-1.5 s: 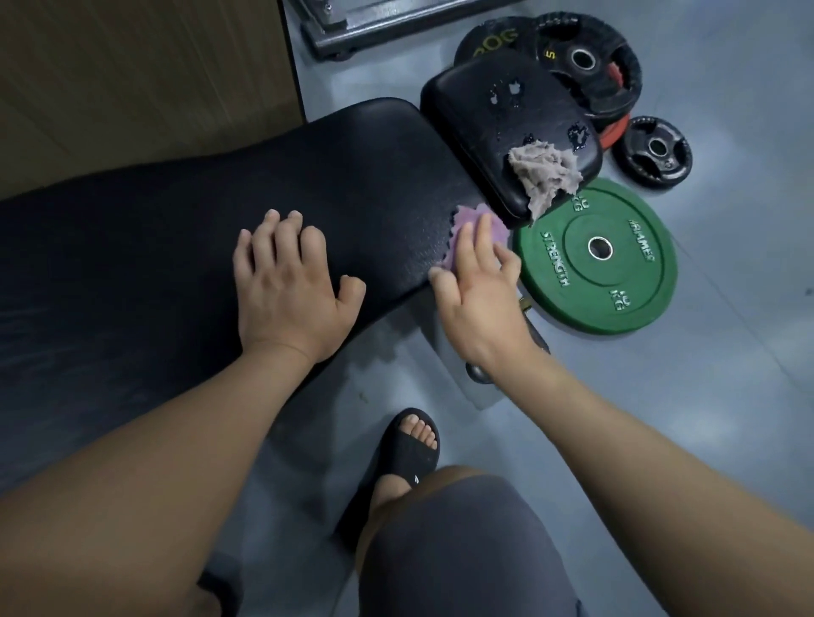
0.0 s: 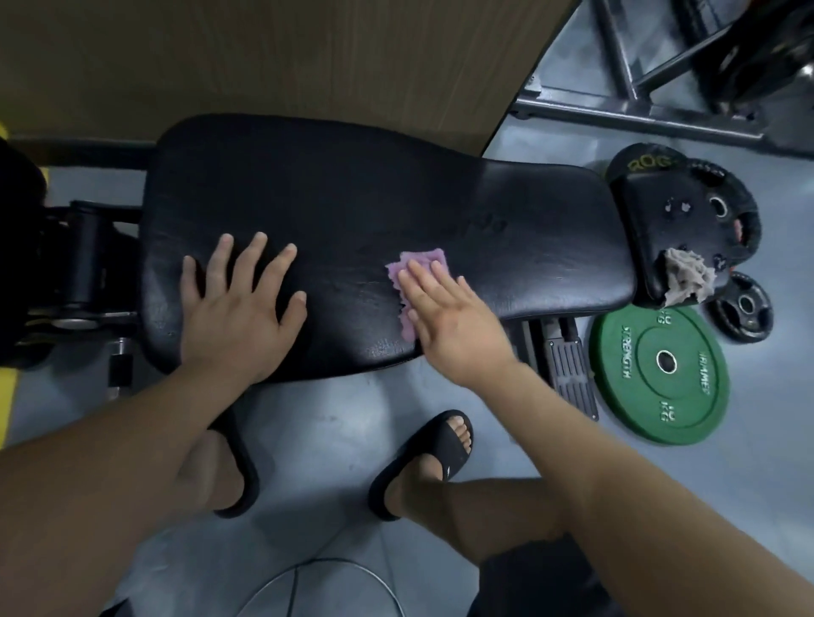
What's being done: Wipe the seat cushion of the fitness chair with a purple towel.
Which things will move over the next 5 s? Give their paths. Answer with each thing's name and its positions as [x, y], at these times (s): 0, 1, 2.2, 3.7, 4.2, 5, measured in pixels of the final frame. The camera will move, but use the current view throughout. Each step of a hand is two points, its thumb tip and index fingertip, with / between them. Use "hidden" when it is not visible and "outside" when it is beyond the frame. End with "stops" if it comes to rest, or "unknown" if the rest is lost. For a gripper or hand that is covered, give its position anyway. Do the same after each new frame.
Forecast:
purple towel: [415, 275] [350, 267] [507, 281] [241, 251] [176, 255] [178, 131]
left hand: [297, 292]/[282, 247] [290, 294]/[278, 248] [281, 295]/[277, 254] [145, 301]/[164, 274] [85, 282]/[100, 272] [73, 254]/[86, 257]
right hand: [418, 311]/[408, 276] [365, 324]/[344, 283] [503, 325]/[503, 270] [283, 295]/[227, 249] [226, 295]/[162, 253] [181, 154]/[165, 138]

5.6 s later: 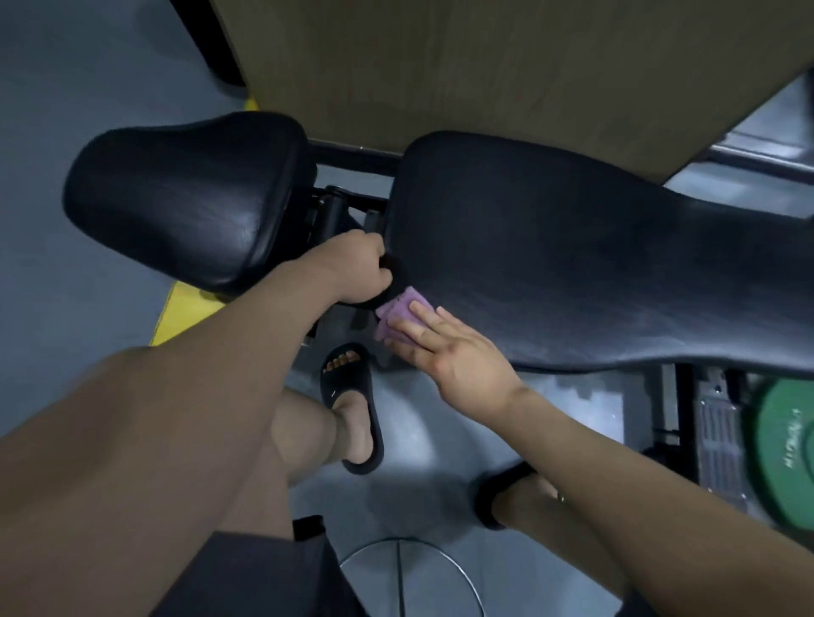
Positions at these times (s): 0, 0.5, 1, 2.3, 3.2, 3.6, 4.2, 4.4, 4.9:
purple towel: [399, 313] [575, 335] [769, 339] [762, 217] [768, 317] [764, 264] [745, 288] [750, 312] outside
left hand: [385, 267]/[380, 248] [496, 315]/[513, 293] [663, 335]/[662, 318] [735, 238]/[724, 220] [714, 264]/[686, 228] [667, 216]/[656, 197] [621, 247]/[605, 239] [643, 258]/[618, 240] outside
right hand: [434, 355]/[396, 341] [607, 386]/[563, 346] [758, 370]/[757, 324] [791, 213]/[776, 221] [774, 356]/[757, 326] [747, 288]/[755, 257] [727, 318]/[728, 293] [745, 343]/[739, 307] outside

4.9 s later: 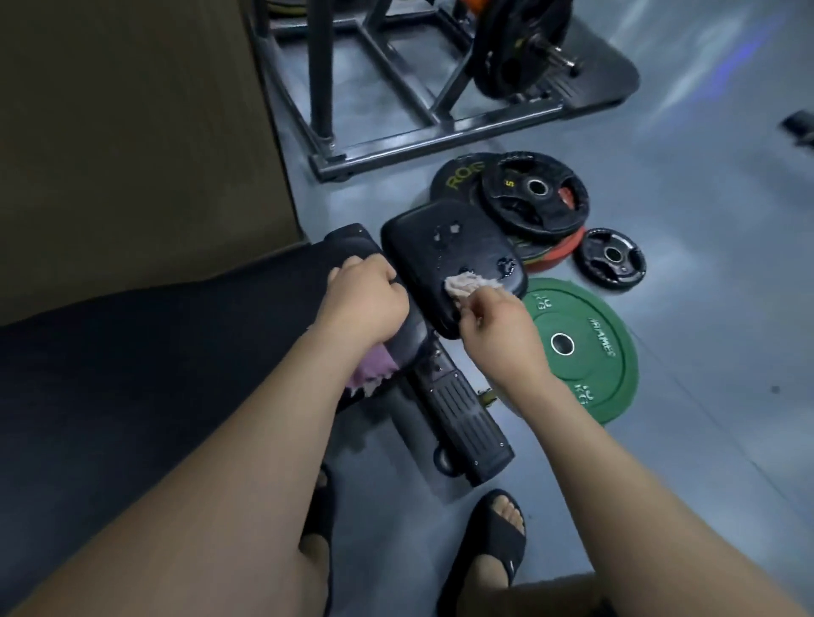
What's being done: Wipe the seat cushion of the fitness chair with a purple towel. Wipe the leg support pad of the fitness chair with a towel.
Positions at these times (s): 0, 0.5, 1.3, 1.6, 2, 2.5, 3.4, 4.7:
grayish-white wipe: [471, 286] [470, 299] [520, 312] [494, 318] [492, 316] [520, 307] [516, 265] [491, 277]
left hand: [388, 277]/[392, 269] [441, 293]/[459, 264] [505, 296]/[502, 301] [516, 275]/[509, 286] [500, 306]/[510, 284] [454, 290]/[455, 294] [450, 308]/[461, 282] [441, 304]/[451, 287]
right hand: [470, 312]/[469, 313] [490, 279]/[485, 279] [554, 267]/[545, 272] [531, 296]/[534, 284] [518, 316]/[523, 323] [546, 283]/[541, 290] [513, 261]/[513, 255] [494, 276]/[499, 279]

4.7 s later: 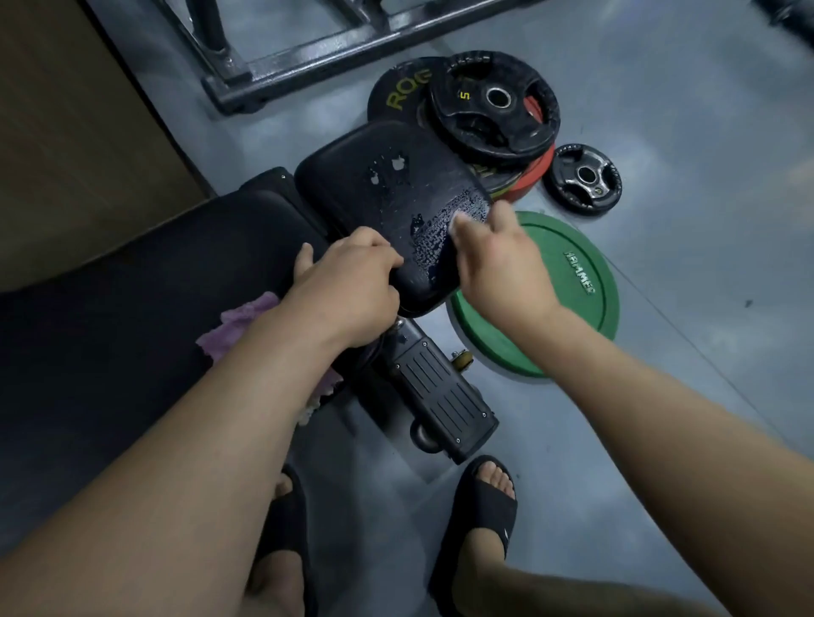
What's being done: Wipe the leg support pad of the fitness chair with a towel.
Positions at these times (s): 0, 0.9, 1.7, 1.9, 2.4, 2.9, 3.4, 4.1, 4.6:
grayish-white wipe: [455, 225] [388, 252] [388, 188] [410, 139] [373, 162] [358, 212] [361, 158] [315, 153] [389, 117]
left hand: [391, 279]/[403, 250] [348, 285]/[316, 215] [343, 282]/[313, 212] [342, 283]/[314, 211] [344, 282]/[314, 213] [348, 283]/[315, 213] [349, 286]/[290, 210] [357, 283]/[292, 207] [356, 283]/[290, 207]
right hand: [461, 229]/[467, 232] [403, 265]/[393, 239] [404, 198]/[395, 180] [423, 156]/[420, 163] [387, 170]/[373, 157] [378, 224]/[355, 200] [372, 162]/[361, 150] [332, 164]/[316, 151] [402, 130]/[392, 122]

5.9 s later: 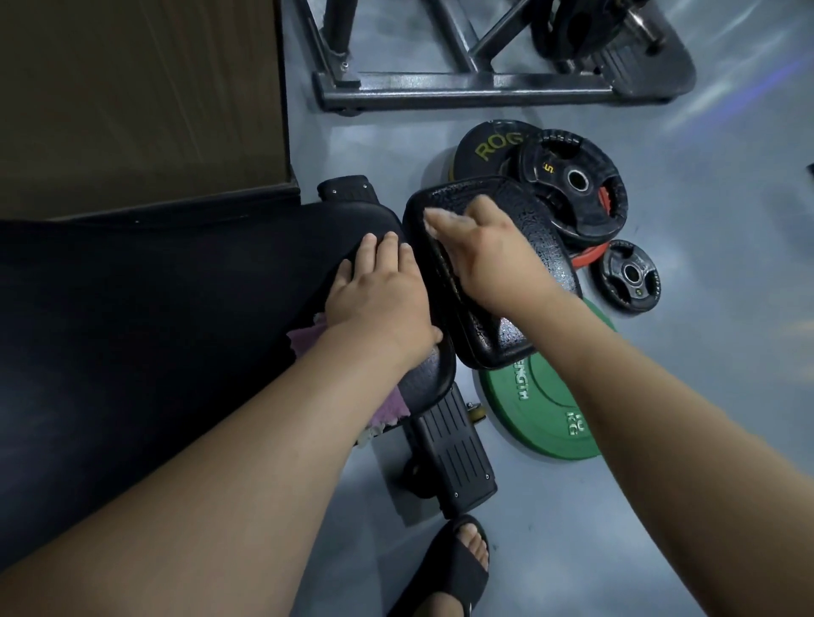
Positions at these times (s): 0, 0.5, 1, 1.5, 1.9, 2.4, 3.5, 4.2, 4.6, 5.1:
grayish-white wipe: [439, 221] [421, 198] [428, 191] [463, 286] [487, 354] [504, 356] [509, 368] [503, 376] [576, 334] [571, 254]
left hand: [442, 324]/[401, 230] [442, 324]/[400, 230] [439, 323]/[401, 231] [434, 320]/[400, 236] [437, 324]/[421, 270] [465, 347]/[453, 284] [483, 354]/[496, 294] [478, 356]/[495, 297] [479, 353]/[496, 295] [470, 338]/[459, 256]
right hand: [447, 235]/[428, 207] [424, 208]/[410, 189] [428, 202]/[415, 185] [463, 303]/[441, 278] [496, 366]/[482, 335] [511, 363]/[532, 333] [516, 376]/[537, 354] [512, 368]/[517, 362] [562, 350]/[577, 326] [586, 267]/[572, 250]

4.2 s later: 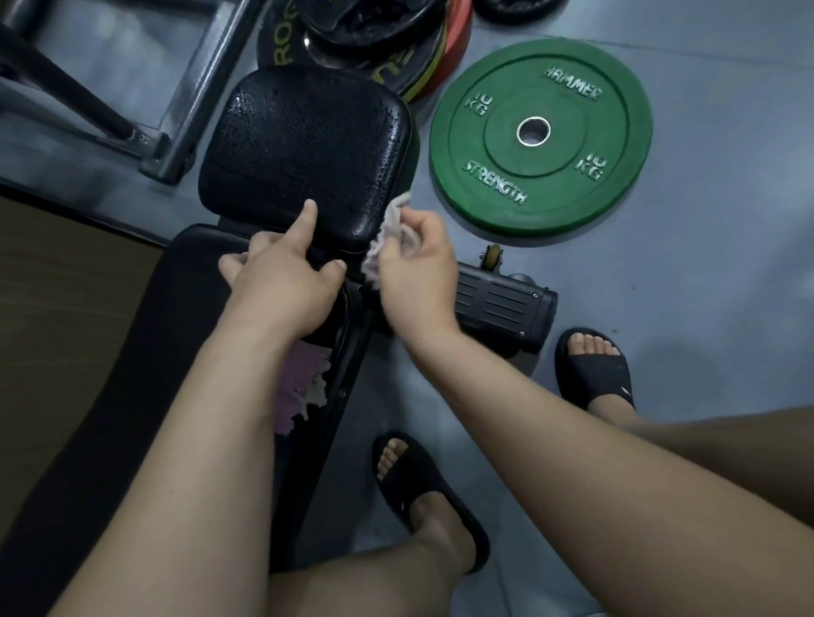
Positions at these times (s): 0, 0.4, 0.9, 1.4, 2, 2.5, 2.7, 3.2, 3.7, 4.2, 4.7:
grayish-white wipe: [388, 237] [416, 127] [339, 69] [294, 56] [205, 130] [199, 176] [197, 194] [198, 145] [188, 183] [303, 54] [317, 104]
left hand: [339, 251]/[307, 191] [336, 248]/[303, 190] [321, 245]/[247, 198] [304, 248]/[202, 228] [300, 247]/[200, 235] [304, 248]/[206, 235] stops
right hand: [385, 223]/[385, 214] [423, 155]/[410, 119] [360, 62]/[337, 65] [300, 57]/[294, 69] [181, 108]/[215, 129] [170, 162]/[208, 167] [167, 178]/[202, 180] [198, 110]/[202, 145] [184, 154]/[189, 186] [287, 39]/[315, 75] [338, 110]/[314, 116]

